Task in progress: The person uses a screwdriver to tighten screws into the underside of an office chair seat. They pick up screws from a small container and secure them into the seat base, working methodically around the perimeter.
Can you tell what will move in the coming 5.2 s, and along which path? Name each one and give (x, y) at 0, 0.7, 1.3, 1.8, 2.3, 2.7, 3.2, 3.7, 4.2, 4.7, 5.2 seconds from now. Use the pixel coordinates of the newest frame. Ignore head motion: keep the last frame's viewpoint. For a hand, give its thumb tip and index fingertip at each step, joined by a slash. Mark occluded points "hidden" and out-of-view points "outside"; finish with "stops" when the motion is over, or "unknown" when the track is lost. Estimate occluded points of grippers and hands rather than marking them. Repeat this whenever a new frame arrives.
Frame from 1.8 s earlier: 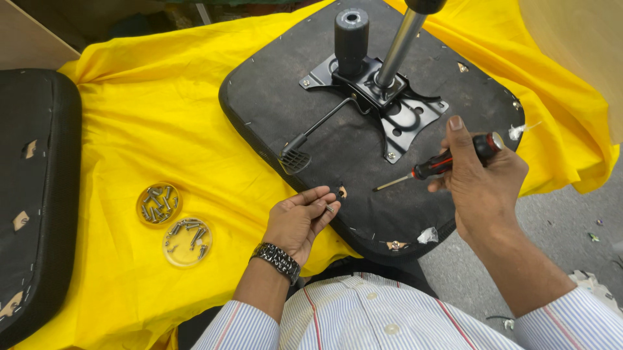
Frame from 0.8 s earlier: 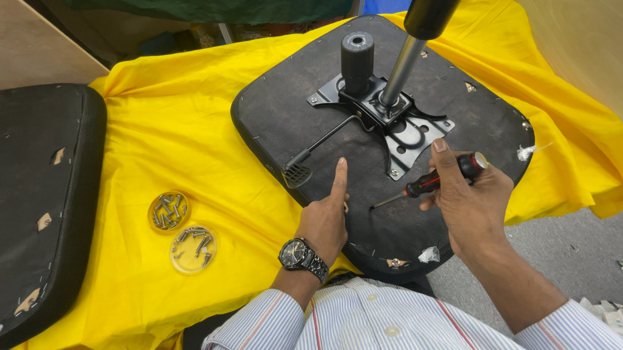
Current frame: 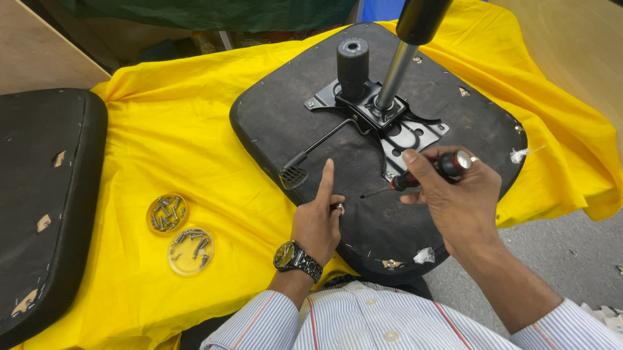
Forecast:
red and black screwdriver: (421, 175) (397, 155) (376, 158) (368, 159) (360, 161) (392, 145) (400, 166) (354, 168) (345, 177) (352, 170) (355, 165)
silver screw: (340, 206) (339, 205) (340, 204) (341, 204) (341, 205) (339, 203) (264, 226) (251, 235) (255, 232) stops
left hand: (337, 210)/(326, 160) (341, 211)/(315, 162) (342, 210)/(317, 163) (342, 210)/(317, 164) (342, 211)/(316, 164) (342, 208)/(318, 166) (269, 225)/(260, 218) (258, 235)/(252, 230) (263, 232)/(257, 228) stops
right hand: (413, 157)/(420, 161) (390, 165)/(420, 108) (369, 170)/(399, 118) (362, 171)/(381, 124) (348, 176)/(366, 124) (389, 147)/(427, 101) (402, 146)/(430, 115) (350, 172)/(373, 133) (342, 187)/(350, 152) (350, 177)/(367, 140) (352, 171)/(368, 133)

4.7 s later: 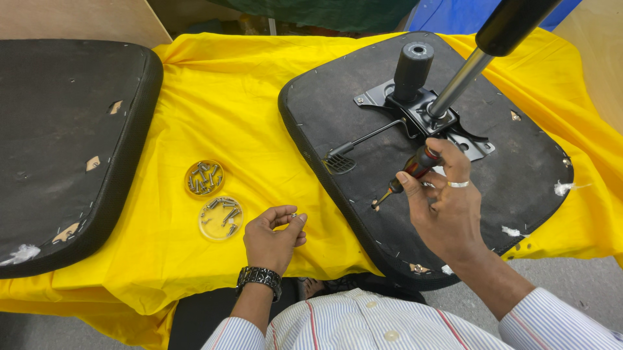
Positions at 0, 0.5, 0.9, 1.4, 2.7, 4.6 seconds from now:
red and black screwdriver: (410, 170) (413, 166) (405, 173) (414, 176) (424, 176) (418, 162)
right hand: (404, 176)/(433, 143) (407, 172)/(434, 138) (399, 182)/(422, 151) (406, 183)/(434, 158) (418, 180)/(455, 153) (410, 165)/(440, 132)

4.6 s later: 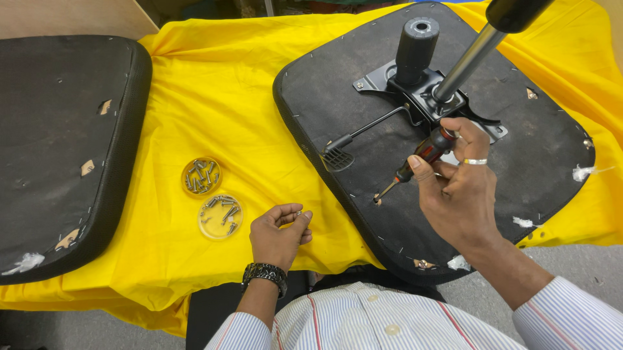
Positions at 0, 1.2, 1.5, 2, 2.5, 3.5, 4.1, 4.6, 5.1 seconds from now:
red and black screwdriver: (422, 156) (437, 185) (453, 174) (437, 179) (483, 170) (399, 200) (480, 209) (515, 218) (505, 216)
silver screw: (300, 213) (303, 216) (298, 213) (293, 207) (233, 187) hidden hidden hidden hidden
left hand: (307, 214)/(302, 209) (310, 217)/(304, 213) (307, 214)/(301, 210) (299, 208)/(294, 204) (243, 188)/(230, 181) (352, 200)/(347, 211) (367, 184)/(354, 202) (382, 181)/(364, 200) (374, 173)/(356, 204)
right hand: (412, 160)/(446, 122) (429, 188)/(464, 155) (446, 173)/(491, 144) (431, 181)/(468, 145) (495, 150)/(531, 120) (388, 219)/(397, 208) (458, 212)/(476, 225) (490, 215)/(510, 228) (485, 214)/(499, 220)

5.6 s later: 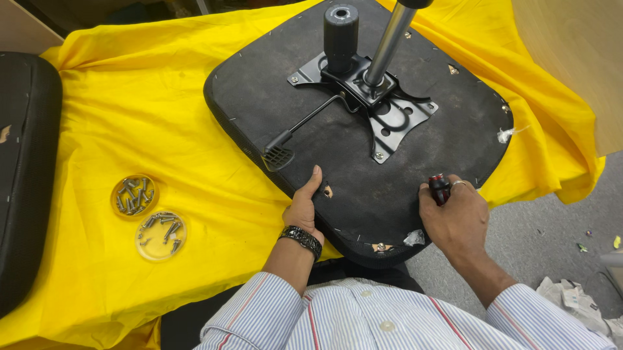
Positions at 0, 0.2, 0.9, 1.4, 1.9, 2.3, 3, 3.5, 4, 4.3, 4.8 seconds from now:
red and black screwdriver: (440, 189) (436, 189) (381, 189) (386, 195) (384, 194) (384, 195) (392, 177) (367, 154) (359, 159) (363, 160) (399, 150)
black office chair seat with gas lift: (365, 120) (363, 123) (360, 121) (362, 125) (358, 124) (358, 125) stops
left hand: (319, 168)/(317, 188) (318, 176)/(320, 189) (323, 175)/(336, 185) (328, 184)/(326, 197) (326, 183)/(330, 190) (333, 196)/(332, 195) (335, 203)/(329, 199) (334, 203)/(331, 201) (335, 203)/(331, 201) (336, 204)/(333, 200) (334, 202)/(331, 205)
right hand: (424, 189)/(438, 192) (421, 189)/(434, 196) (362, 193)/(390, 179) (364, 197)/(388, 194) (363, 196)/(385, 204) (363, 197)/(390, 189) (373, 161)/(386, 153) (350, 148)/(375, 131) (340, 158)/(365, 140) (345, 156)/(368, 142) (388, 139)/(411, 131)

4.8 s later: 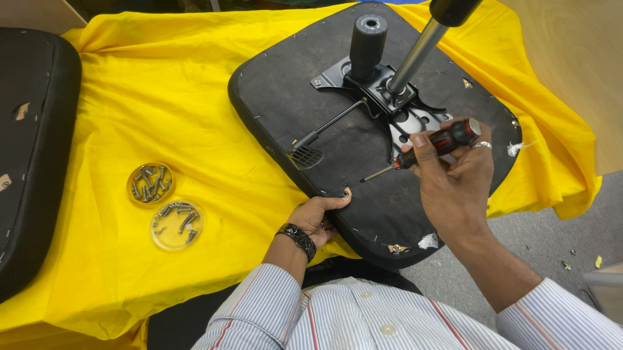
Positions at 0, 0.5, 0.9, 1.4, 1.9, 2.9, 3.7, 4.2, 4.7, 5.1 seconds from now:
red and black screwdriver: (426, 149) (416, 160) (405, 159) (409, 155) (457, 163) (429, 157) (434, 157) (435, 154) (434, 159) (429, 161)
dark screw: hidden hidden hidden hidden hidden hidden hidden (214, 156) (263, 169) (300, 178)
left hand: (347, 197)/(340, 201) (348, 195)/(347, 189) (348, 197)/(347, 193) (348, 194)/(347, 190) (333, 196)/(318, 209) (141, 200)/(133, 192) (155, 171)/(130, 194) (214, 155)/(213, 157) (280, 161)/(285, 163) (313, 189)/(315, 194)
right hand: (417, 137)/(439, 131) (405, 150)/(428, 141) (388, 151)/(414, 141) (394, 145)/(420, 135) (450, 147)/(477, 143) (415, 152)/(437, 137) (419, 151)/(441, 139) (419, 148)/(442, 135) (420, 153)/(440, 141) (418, 153)/(438, 138)

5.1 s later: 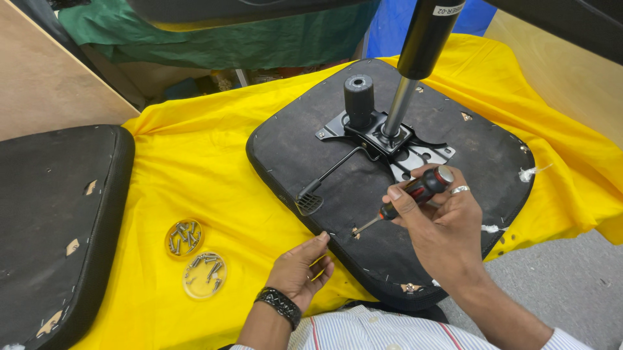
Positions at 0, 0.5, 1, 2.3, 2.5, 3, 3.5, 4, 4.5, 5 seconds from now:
red and black screwdriver: (409, 197) (415, 201) (413, 202) (398, 199) (400, 200) (396, 200) (398, 197) (396, 191) (399, 187) (405, 185)
dark screw: (308, 226) (351, 232) (355, 232) (339, 237) (339, 236) (326, 227) (336, 228) (342, 235) (344, 230) (351, 231)
left hand: (322, 235)/(325, 240) (346, 236)/(350, 238) (348, 237)/(349, 234) (329, 235)/(333, 234) (330, 236)/(334, 232) (324, 225)/(329, 222) (329, 233)/(332, 229) (336, 239)/(342, 235) (335, 234)/(342, 229) (343, 234)/(350, 230)
right hand: (395, 191)/(414, 176) (419, 182)/(431, 180) (419, 182)/(429, 182) (404, 180)/(413, 178) (408, 181)/(417, 178) (404, 187)/(437, 176) (406, 182)/(436, 166) (406, 176)/(437, 148) (408, 173)/(441, 147) (407, 171)/(446, 147)

